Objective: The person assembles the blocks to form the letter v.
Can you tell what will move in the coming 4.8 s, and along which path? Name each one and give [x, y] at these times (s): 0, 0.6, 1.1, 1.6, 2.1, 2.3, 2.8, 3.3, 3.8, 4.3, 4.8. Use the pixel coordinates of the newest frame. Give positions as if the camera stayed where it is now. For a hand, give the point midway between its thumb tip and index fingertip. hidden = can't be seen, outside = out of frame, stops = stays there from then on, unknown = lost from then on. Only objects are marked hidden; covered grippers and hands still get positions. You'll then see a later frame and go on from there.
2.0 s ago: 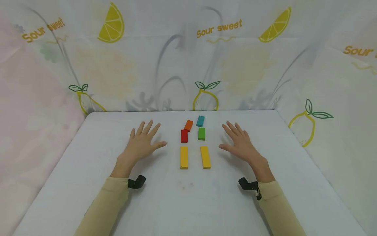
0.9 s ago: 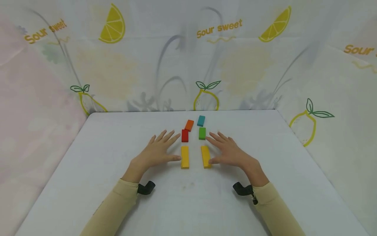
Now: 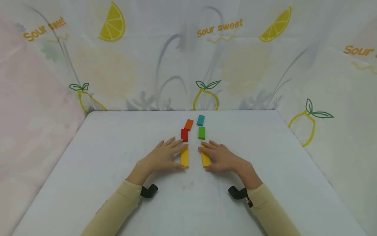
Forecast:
long yellow block: [184, 157] [185, 157] [185, 157] [185, 157] [187, 159] [188, 161] [190, 165] stops
left hand: [184, 157] [185, 159] [185, 159] [185, 159] [186, 163] [187, 164] [188, 168] stops

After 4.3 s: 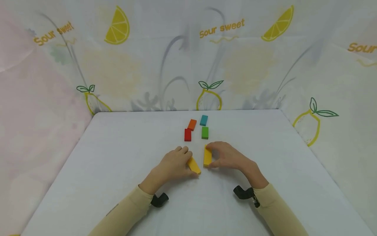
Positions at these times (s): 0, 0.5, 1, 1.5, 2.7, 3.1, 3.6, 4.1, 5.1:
right hand: [204, 158] [205, 159] [206, 160] [206, 163] [205, 166] [205, 166] [204, 166] [204, 166] [207, 160]

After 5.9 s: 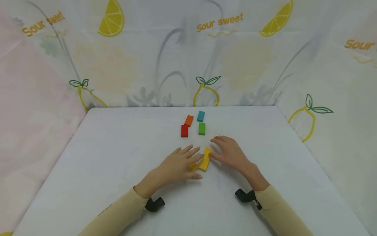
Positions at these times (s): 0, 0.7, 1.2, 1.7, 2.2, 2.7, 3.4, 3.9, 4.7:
right hand: [207, 148] [204, 140] [205, 137] [202, 135] [199, 132] [199, 131] [199, 131] [198, 130] [201, 130]

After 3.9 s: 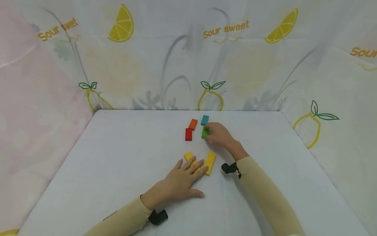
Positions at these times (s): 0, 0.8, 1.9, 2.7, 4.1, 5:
green block: [206, 132] [209, 133] [214, 139] [215, 145] stops
right hand: [202, 134] [206, 134] [210, 142] [211, 147] stops

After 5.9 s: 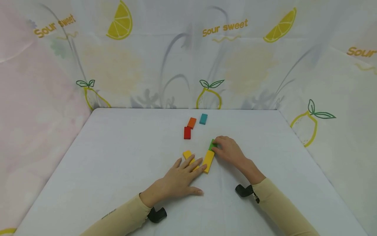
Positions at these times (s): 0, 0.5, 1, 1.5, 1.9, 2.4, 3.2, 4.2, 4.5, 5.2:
blue block: [203, 119] [203, 119] [203, 119] [203, 119] [203, 119] [203, 119] [203, 119] [205, 119] [207, 120] [212, 128]
right hand: [209, 147] [209, 146] [207, 139] [210, 132] [209, 126] [206, 122] [200, 119] [202, 121] [204, 120] [209, 129]

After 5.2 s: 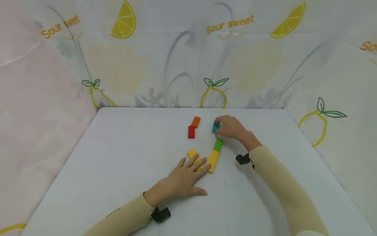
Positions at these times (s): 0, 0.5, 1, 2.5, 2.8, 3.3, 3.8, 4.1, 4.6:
blue block: [216, 127] [219, 131] [220, 133] stops
right hand: [213, 128] [216, 131] [217, 133] [219, 136] stops

